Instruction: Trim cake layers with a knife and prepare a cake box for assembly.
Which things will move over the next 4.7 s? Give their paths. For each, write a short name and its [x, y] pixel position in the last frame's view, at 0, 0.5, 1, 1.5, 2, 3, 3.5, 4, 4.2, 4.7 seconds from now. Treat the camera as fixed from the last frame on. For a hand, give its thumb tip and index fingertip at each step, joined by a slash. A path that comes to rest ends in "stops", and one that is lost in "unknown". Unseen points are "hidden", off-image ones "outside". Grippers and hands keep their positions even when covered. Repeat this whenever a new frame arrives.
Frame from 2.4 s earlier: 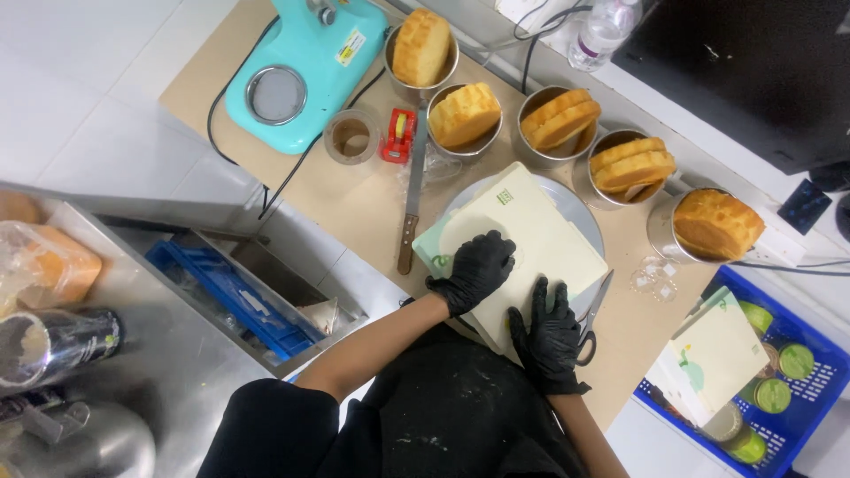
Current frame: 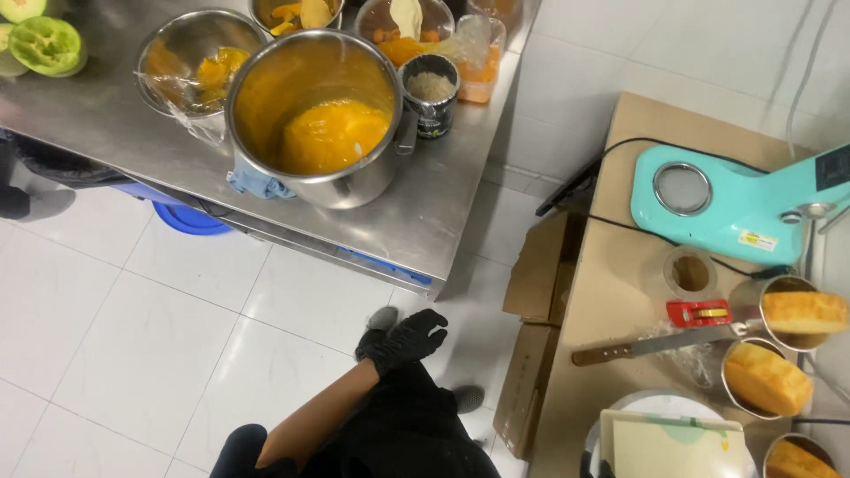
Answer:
piping bag with orange filling: [422, 50] [422, 50] [479, 16] [611, 3] [708, 340] outside outside outside outside [709, 418]
square cream cake board: [677, 449] [677, 449] [677, 449] [677, 449] [677, 449] [677, 449] [666, 389] [657, 384] [685, 384] [691, 392]
round metal turntable: [668, 445] [668, 445] [668, 445] [668, 445] [668, 445] [618, 399] [631, 395] [633, 388] [656, 386] [673, 387]
left hand: [444, 332]/[446, 322] [362, 285]/[365, 271] [318, 262]/[318, 246] [448, 194]/[432, 122] [639, 366]/[635, 350] [559, 310]/[557, 332] [540, 332]/[561, 322] [545, 319]/[544, 337] [550, 345]/[556, 325] [555, 346]/[569, 326]

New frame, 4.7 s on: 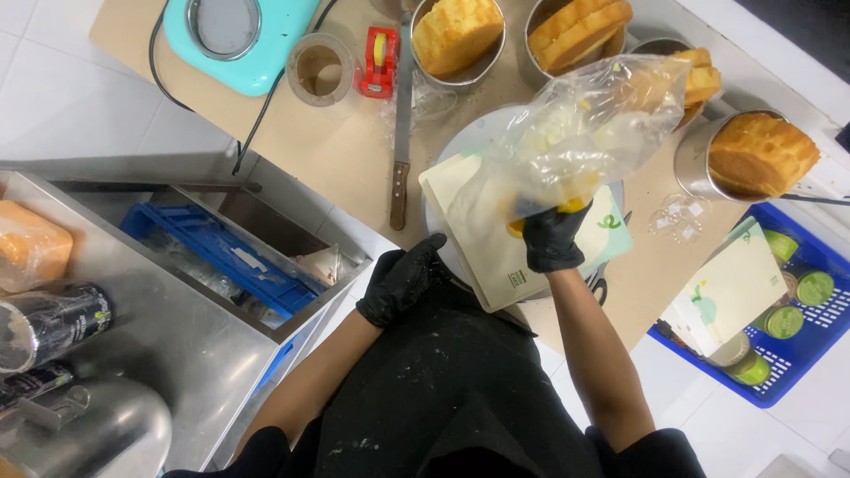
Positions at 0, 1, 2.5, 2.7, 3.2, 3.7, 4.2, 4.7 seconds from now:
piping bag with orange filling: [564, 179] [594, 136] [621, 251] [616, 252] [645, 249] stops
square cream cake board: [521, 219] [522, 212] [548, 205] stops
round metal turntable: [518, 204] [525, 206] [537, 206] stops
round sponge cake layer: [452, 28] [452, 28] [459, 30] [460, 27] [566, 83] [554, 194] [546, 195] [557, 200]
left hand: [435, 277]/[424, 244] [431, 275]/[435, 243] [458, 45]/outside [457, 37]/[461, 7] [516, 52]/[521, 31] [523, 172]/[520, 142] [520, 187]/[515, 145] [532, 225]/[532, 152]
right hand: [553, 185]/[589, 172] [599, 146]/[609, 137] [595, 265]/[609, 261] [593, 266]/[611, 259] [660, 251]/[662, 229] [575, 217]/[595, 200] [557, 214]/[591, 194] [565, 236]/[597, 214]

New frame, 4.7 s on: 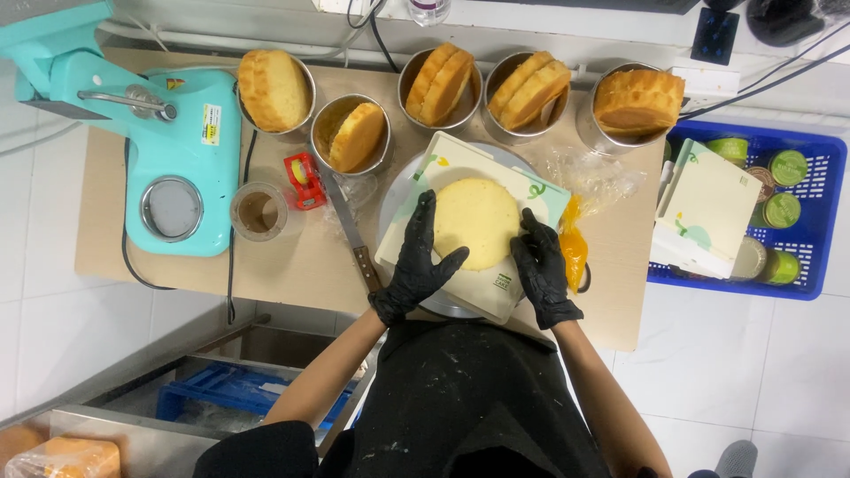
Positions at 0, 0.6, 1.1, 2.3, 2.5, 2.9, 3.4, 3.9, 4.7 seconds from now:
roll of clear cake collar film: [259, 211] [259, 211] [259, 211] [259, 211] [259, 211] [259, 211] [259, 211] [259, 211] [257, 190]
left hand: [470, 251]/[437, 196] [468, 267]/[438, 202] [472, 261]/[439, 197] [522, 264]/[527, 206] [517, 249]/[530, 205] [518, 247]/[522, 198] [523, 233]/[516, 184] [338, 191]/[306, 169] [293, 205]/[289, 208]
right hand: [511, 242]/[527, 211] [493, 266]/[523, 215] [496, 256]/[525, 205] [560, 252]/[587, 218] [562, 251]/[586, 220] [567, 251]/[584, 236] [572, 259]/[566, 242] [565, 248]/[555, 237] [568, 275]/[577, 264]

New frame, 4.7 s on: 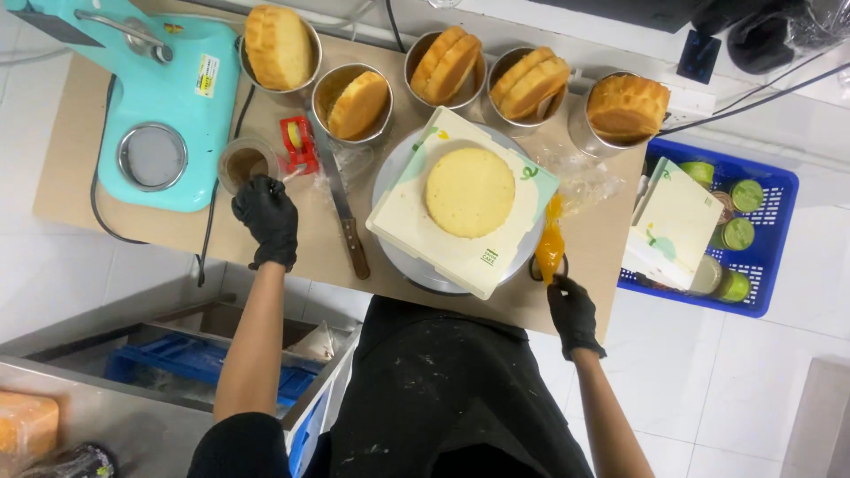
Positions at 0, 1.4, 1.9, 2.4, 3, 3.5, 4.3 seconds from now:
piping bag with orange filling: [552, 232] [642, 154] [635, 130] stops
black-handled scissors: [546, 263] [546, 263] [546, 263] [571, 254] [366, 250] [265, 173] [271, 154]
roll of clear cake collar film: [248, 166] [260, 204] stops
clear cake collar strip: hidden hidden hidden hidden [214, 152] [225, 164] [242, 182]
left hand: [282, 188]/[278, 191] [277, 240]/[270, 237] [276, 243]/[275, 242] [259, 272]/[261, 275] [284, 160]/[282, 154] [300, 282]/[294, 281] [296, 218]/[292, 205]
right hand: [547, 285]/[554, 276] [623, 143]/[634, 150] [563, 242]/[557, 242] [574, 266]/[576, 256] [443, 280]/[433, 259] [290, 191]/[306, 171] [296, 167]/[309, 159]

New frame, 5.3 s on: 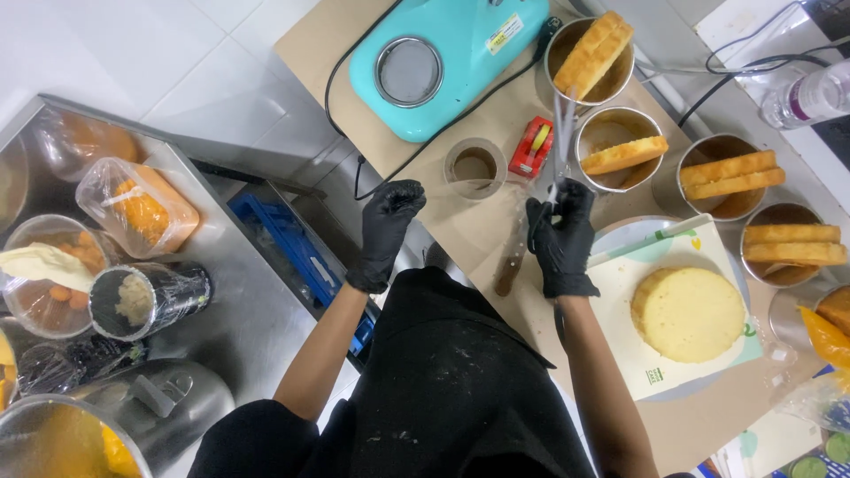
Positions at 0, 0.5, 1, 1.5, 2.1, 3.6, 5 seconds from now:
square cream cake board: [671, 308] [671, 308] [671, 308] [671, 308] [671, 308] [688, 341] [718, 335]
black-handled scissors: [556, 179] [519, 220] [459, 212] [445, 202] [447, 205] [596, 231] [596, 231]
clear cake collar strip: [471, 190] [425, 275] [422, 274] [433, 277] [430, 276] [746, 330] [712, 337]
left hand: [425, 203]/[414, 188] [432, 222]/[427, 220] [410, 205]/[413, 199] [432, 217]/[434, 205] [431, 217]/[431, 209] [700, 264]/[754, 264] [714, 310]/[712, 304]
right hand: [536, 199]/[562, 188] [511, 246]/[524, 236] [458, 223]/[472, 230] [443, 200]/[455, 218] [456, 229]/[458, 223] [749, 395]/[745, 388] [743, 339]/[767, 329]

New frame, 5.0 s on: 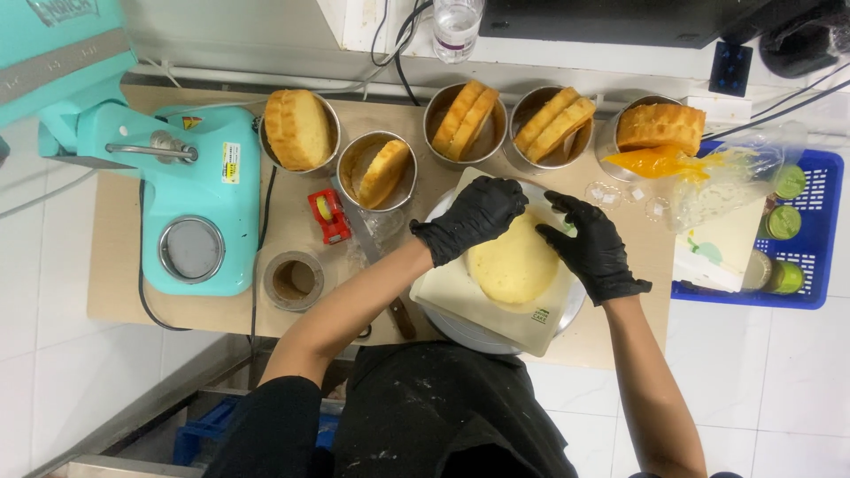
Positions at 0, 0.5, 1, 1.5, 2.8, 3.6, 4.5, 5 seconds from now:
red tape dispenser: [329, 215] [329, 215] [329, 215] [329, 215] [340, 249] [321, 284] [329, 237] [329, 237]
left hand: [521, 210]/[513, 209] [521, 212]/[525, 196] [544, 213]/[547, 183] [539, 211]/[538, 179] [316, 259]/[338, 222] [296, 318]/[312, 254] [498, 223]/[500, 184] [525, 218]/[514, 212]
right hand: [539, 228]/[548, 203] [544, 222]/[548, 213] [549, 221]/[561, 202] [549, 226]/[568, 196] [335, 270]/[338, 239] [355, 323]/[352, 313] [641, 306]/[625, 294] [599, 238]/[583, 246]

